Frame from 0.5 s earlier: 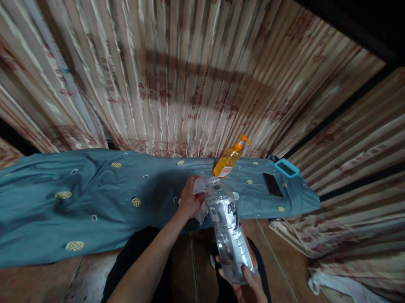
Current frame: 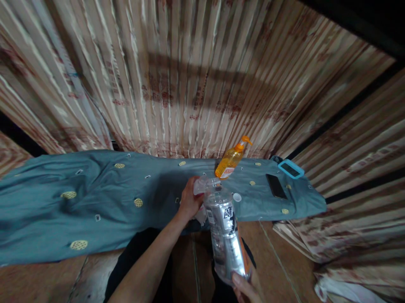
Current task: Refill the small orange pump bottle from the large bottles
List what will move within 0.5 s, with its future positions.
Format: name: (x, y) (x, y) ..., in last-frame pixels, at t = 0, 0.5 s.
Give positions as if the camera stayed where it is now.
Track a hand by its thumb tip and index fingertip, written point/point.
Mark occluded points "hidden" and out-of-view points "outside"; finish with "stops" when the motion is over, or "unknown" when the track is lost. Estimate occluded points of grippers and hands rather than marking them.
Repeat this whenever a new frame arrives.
large clear bottle with silver label: (226, 234) (236, 226)
right hand: (238, 270)/(236, 250) (252, 267)/(244, 244)

